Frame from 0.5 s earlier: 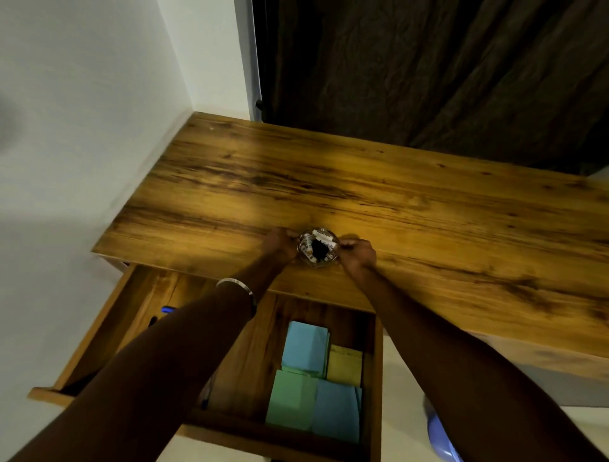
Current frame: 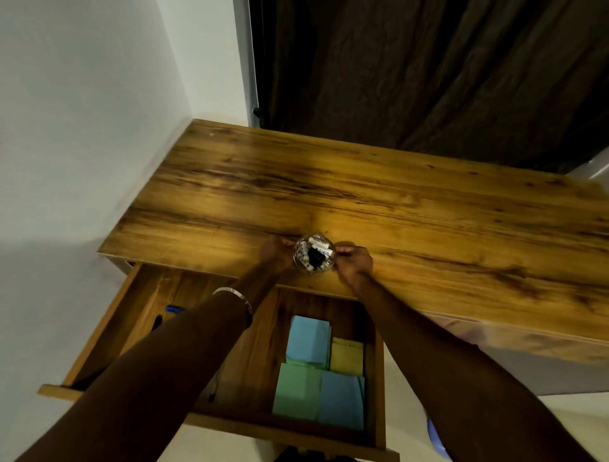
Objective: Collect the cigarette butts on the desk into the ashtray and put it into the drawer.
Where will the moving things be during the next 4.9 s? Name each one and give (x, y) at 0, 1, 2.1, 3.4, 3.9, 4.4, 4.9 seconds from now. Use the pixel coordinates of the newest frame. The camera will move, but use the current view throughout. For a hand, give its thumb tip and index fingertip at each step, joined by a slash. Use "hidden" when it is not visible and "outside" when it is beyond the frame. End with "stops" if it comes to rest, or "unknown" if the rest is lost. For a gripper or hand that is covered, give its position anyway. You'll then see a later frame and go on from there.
glass ashtray with cigarette butts: (314, 253) (276, 326) (248, 352) (221, 393) stops
wooden desk drawer: (238, 352) (238, 352) (238, 352) (238, 352) (233, 367) (235, 351) (244, 316)
left hand: (303, 248)/(299, 250) (262, 319)/(261, 326) (232, 344)/(235, 345) (189, 367)/(198, 389) (167, 413)/(187, 422) (155, 371)/(186, 380) (178, 294)/(208, 316)
right hand: (331, 254)/(329, 252) (298, 316)/(293, 313) (274, 349)/(278, 348) (271, 398)/(276, 398) (247, 454)/(250, 457) (259, 429)/(257, 432) (268, 351)/(268, 346)

